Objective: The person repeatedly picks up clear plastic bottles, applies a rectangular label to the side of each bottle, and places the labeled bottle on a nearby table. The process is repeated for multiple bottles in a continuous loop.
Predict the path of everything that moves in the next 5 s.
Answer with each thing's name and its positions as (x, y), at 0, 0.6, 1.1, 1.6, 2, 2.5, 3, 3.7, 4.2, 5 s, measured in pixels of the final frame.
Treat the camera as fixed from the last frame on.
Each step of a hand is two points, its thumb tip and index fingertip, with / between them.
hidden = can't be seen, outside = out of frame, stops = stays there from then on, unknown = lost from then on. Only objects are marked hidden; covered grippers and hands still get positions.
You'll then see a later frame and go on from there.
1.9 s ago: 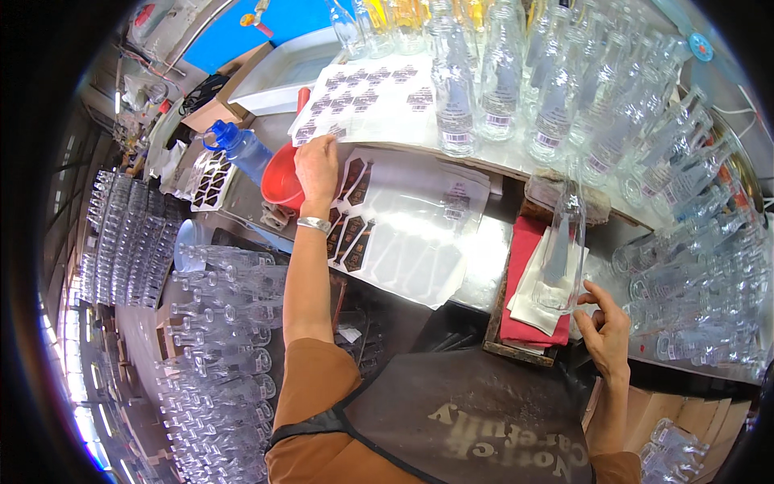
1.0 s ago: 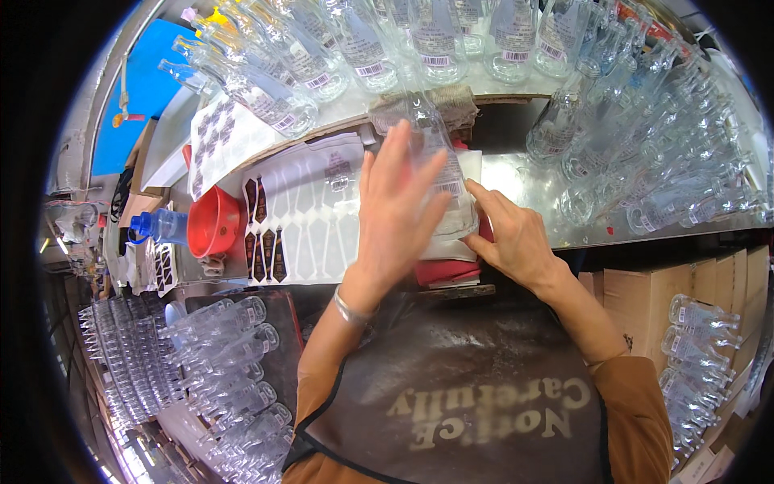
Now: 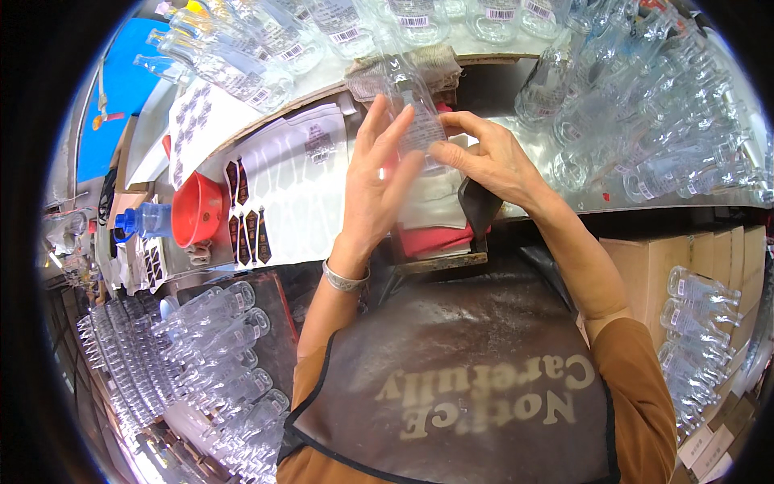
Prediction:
clear bottle: (414, 127) (422, 135) (418, 134) (419, 140) (422, 157) (421, 140) (412, 144) (417, 131) (457, 172) hidden
black rubber squeegee card: (478, 206) (499, 149) (456, 112) (424, 155) (407, 148) (457, 72) (452, 206) (427, 165) (454, 87) hidden
clear barcode label: (420, 133) (427, 143) (426, 146) (425, 146) (424, 146) (424, 146) (413, 151) hidden hidden hidden
right hand: (433, 149)/(439, 122) (510, 119)/(492, 120) (467, 100)/(461, 75) (443, 168)/(431, 158) (405, 102)/(399, 87) (436, 104)/(432, 84) (472, 205)/(462, 186) (444, 151)/(429, 132) (422, 124)/(450, 88) unknown

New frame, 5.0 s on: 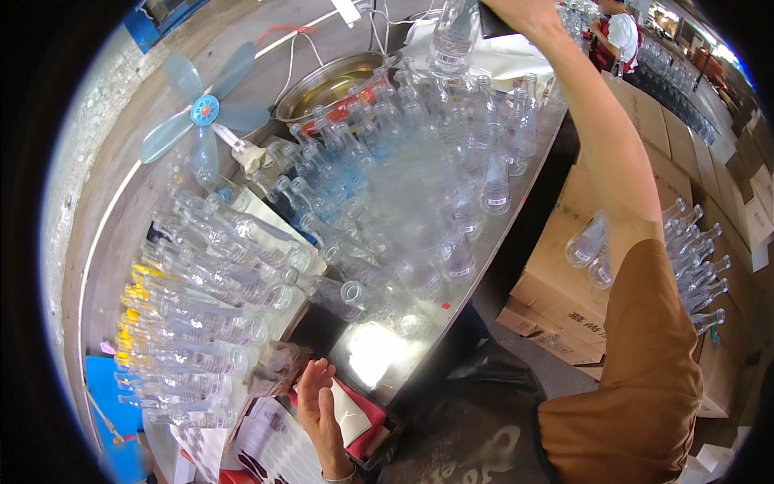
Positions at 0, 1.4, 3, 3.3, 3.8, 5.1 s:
clear bottle: (455, 34) (463, 119) hidden hidden hidden hidden
black rubber squeegee card: (496, 22) (490, 87) (383, 403) (385, 423) (402, 399) (396, 397)
black tie-shaped label: outside outside outside outside outside (292, 398)
left hand: (323, 385)/(313, 362) (346, 380)/(330, 357) (318, 401)/(300, 380) (311, 407)/(286, 393) (305, 432)/(277, 431) (319, 415)/(313, 414)
right hand: outside (452, 85)/(463, 73) (331, 391)/(322, 371) (343, 410)/(323, 382) (366, 386)/(346, 366) (354, 378)/(350, 374)

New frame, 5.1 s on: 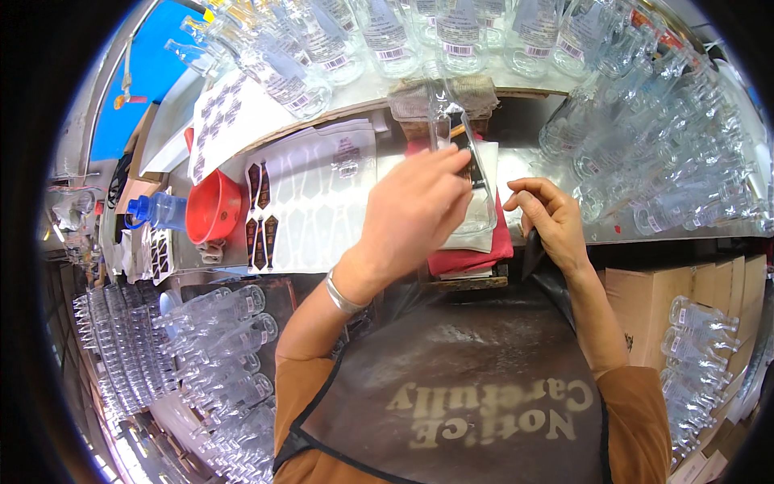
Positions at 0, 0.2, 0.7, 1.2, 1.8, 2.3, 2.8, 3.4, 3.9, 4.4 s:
black rubber squeegee card: (532, 252) (528, 242) (514, 238) (499, 235) (513, 245) (507, 252) (505, 253) (511, 251) (513, 203) (477, 117)
black tie-shaped label: (463, 148) (467, 159) (464, 186) (464, 182) (462, 168) (457, 171) (458, 172) (460, 173) (466, 180) (465, 179)
left hand: (460, 194)/(460, 186) (469, 213)/(470, 202) (457, 180)/(452, 133) (460, 161)/(457, 118) (457, 188)/(425, 129) (449, 193)/(421, 142) unknown
right hand: (519, 196)/(508, 187) (509, 183)/(499, 172) (472, 186)/(475, 147) (470, 176)/(474, 148) (480, 186)/(475, 161) (474, 185)/(472, 159) (473, 186)/(472, 160) (480, 184)/(475, 162) (531, 163)/(506, 174) (483, 112)/(469, 90)

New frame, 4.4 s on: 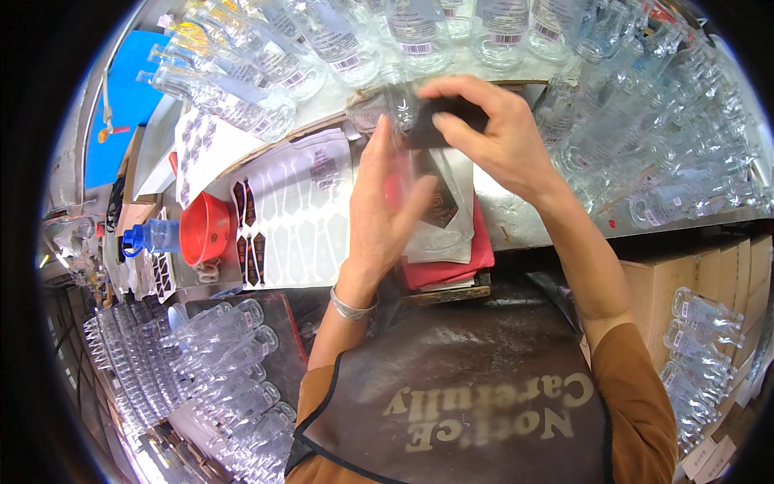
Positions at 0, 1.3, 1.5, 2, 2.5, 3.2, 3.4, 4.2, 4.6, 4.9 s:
clear bottle: (428, 175) (430, 170) (430, 173) (427, 172) (431, 180) (423, 170) (430, 172) (444, 156) (449, 158) (452, 170)
black rubber squeegee card: (440, 123) (432, 251) (433, 112) (468, 149) (414, 127) (442, 235) (460, 143) (520, 227) (538, 256) hidden
black tie-shaped label: (434, 191) (437, 167) (435, 178) (429, 176) (437, 181) (430, 172) (434, 176) (441, 166) stops
clear barcode label: hidden hidden hidden hidden hidden hidden hidden (196, 148) (196, 148) (210, 159)
left hand: (428, 182)/(384, 119) (445, 248)/(381, 164) (436, 249)/(384, 162) (432, 247)/(382, 165) (439, 245)/(386, 163) (445, 242)/(381, 168) (447, 235)/(384, 162) (391, 213)/(338, 159) (247, 141)/(220, 139) (240, 167)/(224, 153)
right hand: (447, 117)/(429, 94) (435, 219)/(419, 207) (440, 144)/(428, 124) (475, 172)/(467, 153) (421, 121)/(410, 97) (451, 218)/(438, 202) (454, 164)/(445, 145) (492, 218)/(493, 195) (512, 202)/(512, 180) (494, 229)/(491, 186)

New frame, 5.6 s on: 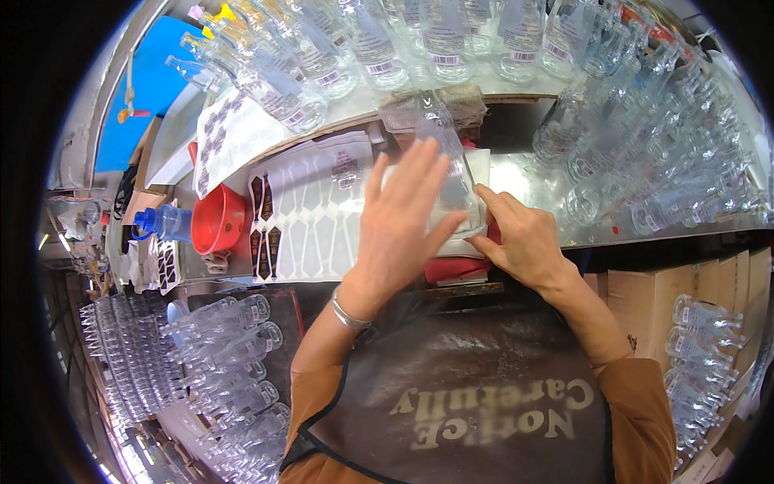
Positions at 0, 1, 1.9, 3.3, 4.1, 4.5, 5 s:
black rubber squeegee card: hidden (506, 231) (506, 234) (498, 185) (449, 186) (430, 215) (448, 171)
clear barcode label: (438, 175) (459, 177) (461, 180) (463, 176) hidden hidden (449, 186)
left hand: (453, 213)/(450, 160) (446, 187)/(442, 141) (447, 196)/(441, 145) (444, 196)/(437, 146) (457, 246)/(410, 170) (473, 240)/(398, 171) (451, 246)/(387, 177)
right hand: (476, 238)/(478, 186) (470, 170)/(470, 157) (463, 182)/(466, 159) (503, 174)/(497, 146) (467, 212)/(463, 199) (448, 211)/(441, 202) (456, 168)/(455, 156)

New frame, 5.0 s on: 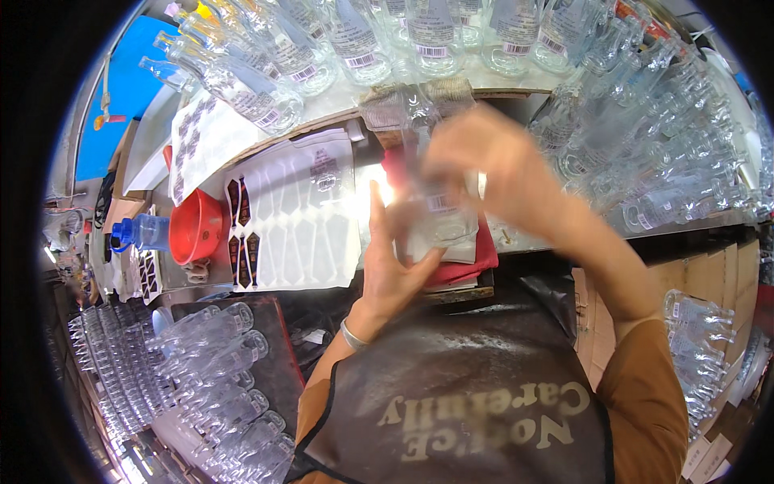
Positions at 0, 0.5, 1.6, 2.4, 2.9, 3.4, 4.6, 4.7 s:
clear bottle: (435, 175) (427, 173) (434, 167) (582, 210) (689, 33) (632, 78) hidden hidden
clear bottle: hidden hidden hidden hidden (592, 186) (592, 186) (582, 123) (578, 108)
black rubber squeegee card: (435, 175) (473, 191) (441, 183) (619, 179) hidden (671, 86) (673, 78) (673, 77)
clear barcode label: (438, 194) (429, 182) hidden hidden (678, 42) hidden hidden hidden
left hand: (437, 250)/(368, 180) (429, 249)/(377, 179) (419, 238)/(366, 175) (478, 242)/(444, 145) (475, 218)/(467, 148) (474, 213)/(468, 152) (475, 196)/(441, 105) (489, 205)/(449, 88)
right hand: (444, 172)/(443, 158) (486, 196)/(476, 171) (471, 183)/(464, 169) (599, 176)/(606, 150) unknown

